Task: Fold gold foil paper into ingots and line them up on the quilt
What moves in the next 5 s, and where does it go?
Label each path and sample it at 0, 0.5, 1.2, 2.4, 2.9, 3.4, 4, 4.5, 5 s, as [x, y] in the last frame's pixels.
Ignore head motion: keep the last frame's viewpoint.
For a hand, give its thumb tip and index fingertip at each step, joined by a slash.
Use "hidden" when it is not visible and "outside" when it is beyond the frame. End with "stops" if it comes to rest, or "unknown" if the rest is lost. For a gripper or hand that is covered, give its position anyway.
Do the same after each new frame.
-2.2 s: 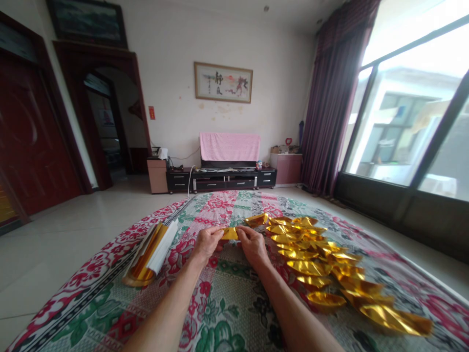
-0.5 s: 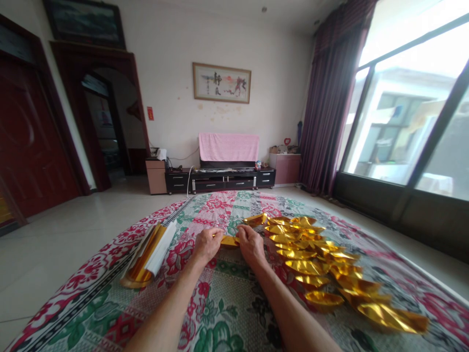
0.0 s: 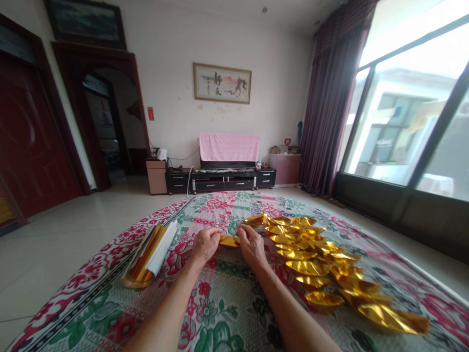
gold foil ingot: [229, 242] [230, 233] [232, 230] [251, 221] [255, 225] [261, 224] stops
left hand: [218, 234]/[223, 231] [218, 230]/[221, 227] [220, 235]/[223, 226] [232, 227]/[238, 224] [238, 229]/[244, 227] [244, 228]/[251, 227] [244, 228]/[249, 225] [246, 228]/[250, 226] [242, 229]/[248, 220]
right hand: [241, 229]/[236, 228] [249, 224]/[243, 223] [247, 227]/[241, 225] [247, 243]/[241, 243] [258, 239]/[249, 239] stops

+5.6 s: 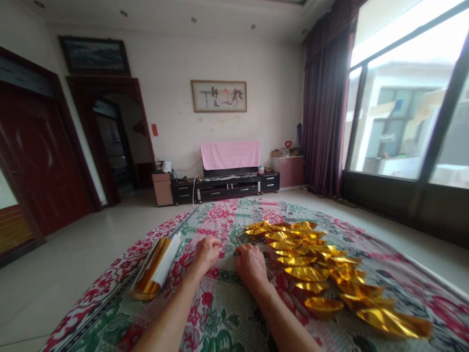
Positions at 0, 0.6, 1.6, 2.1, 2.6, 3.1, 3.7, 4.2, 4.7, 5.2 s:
gold foil sheet with white back: hidden hidden [172, 251] [188, 239] [220, 248] [225, 244] [223, 242] [223, 243] [218, 260] [223, 264]
left hand: [216, 246]/[222, 244] [169, 241]/[174, 236] [171, 245]/[175, 240] [195, 247]/[199, 249] [223, 255]/[225, 260] [222, 253]/[222, 250] [211, 238]/[213, 238] [217, 245]/[218, 237] [207, 258]/[215, 250] [209, 263]/[221, 256]
right hand: [242, 255]/[236, 255] [218, 261]/[215, 267] [219, 259]/[216, 268] [226, 252]/[219, 249] [232, 243]/[230, 238] [240, 247]/[239, 234] [232, 243]/[237, 231] [237, 241]/[234, 239] [238, 260]/[227, 257] [242, 263]/[233, 267]

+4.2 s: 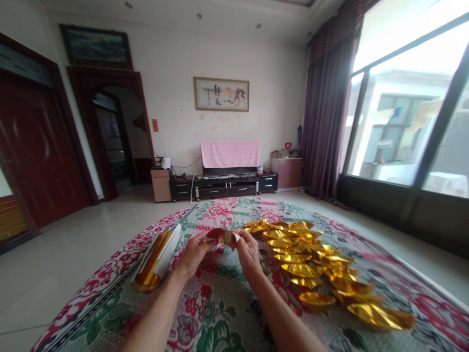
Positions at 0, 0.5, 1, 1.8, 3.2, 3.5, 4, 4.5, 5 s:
gold foil sheet with white back: [223, 239] [217, 255] [222, 259] [226, 260] [224, 247] [225, 247] [228, 247] stops
left hand: [217, 240]/[218, 233] [207, 253]/[214, 246] [208, 258]/[219, 252] [214, 262]/[213, 268] [216, 248]/[207, 233] [216, 242]/[214, 246] [215, 243]/[216, 242] [217, 244]/[219, 240] [215, 242]/[216, 246]
right hand: [236, 237]/[233, 236] [236, 255]/[226, 252] [240, 259]/[232, 262] [243, 265]/[243, 277] [238, 247]/[239, 248] [238, 245]/[241, 240] [243, 239]/[238, 238] [243, 239]/[241, 239] [245, 238]/[243, 238]

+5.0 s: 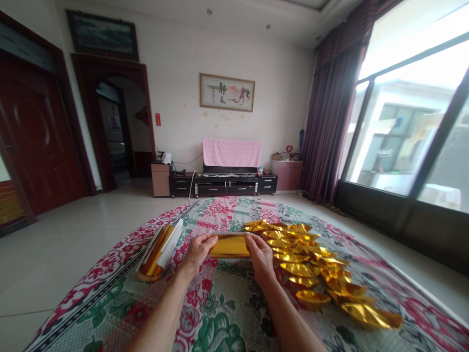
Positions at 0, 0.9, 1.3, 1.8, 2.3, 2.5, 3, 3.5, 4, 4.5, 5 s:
gold foil sheet with white back: [230, 246] [231, 247] [230, 247] [230, 247] [231, 248] [231, 249] [230, 251] [230, 259] stops
left hand: [218, 239]/[218, 243] [218, 238]/[218, 237] [218, 239]/[218, 238] [218, 240]/[218, 238] [218, 240]/[219, 239] [219, 240]/[219, 239] [218, 240]/[219, 244] [215, 250]/[217, 252] [216, 249]/[216, 253] [217, 249]/[218, 243] [219, 249]/[220, 252]
right hand: [247, 236]/[245, 237] [248, 236]/[245, 237] [248, 236]/[245, 236] [247, 236]/[246, 238] [248, 237]/[247, 241] [249, 237]/[248, 241] [249, 240]/[246, 242] [249, 251]/[247, 255] [250, 251]/[247, 255] [249, 251]/[248, 253] [246, 250]/[245, 255]

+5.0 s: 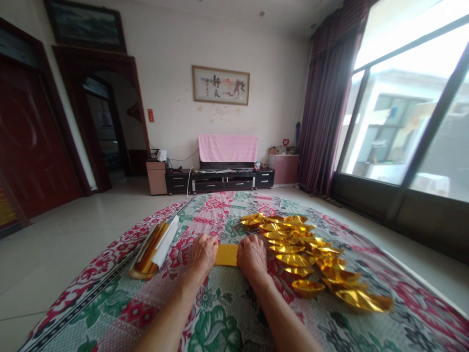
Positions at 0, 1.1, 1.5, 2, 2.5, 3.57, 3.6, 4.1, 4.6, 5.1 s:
left hand: [216, 244]/[217, 247] [228, 260]/[218, 251] [223, 261]/[218, 251] [213, 263]/[216, 252] [205, 264]/[214, 258] [204, 261]/[214, 257] stops
right hand: [243, 244]/[241, 248] [233, 260]/[239, 253] [239, 263]/[240, 255] [248, 264]/[239, 254] [248, 261]/[239, 253] [236, 267]/[228, 268] [236, 268]/[228, 268] [233, 266]/[225, 266] [232, 263]/[225, 266] [233, 262]/[229, 267]

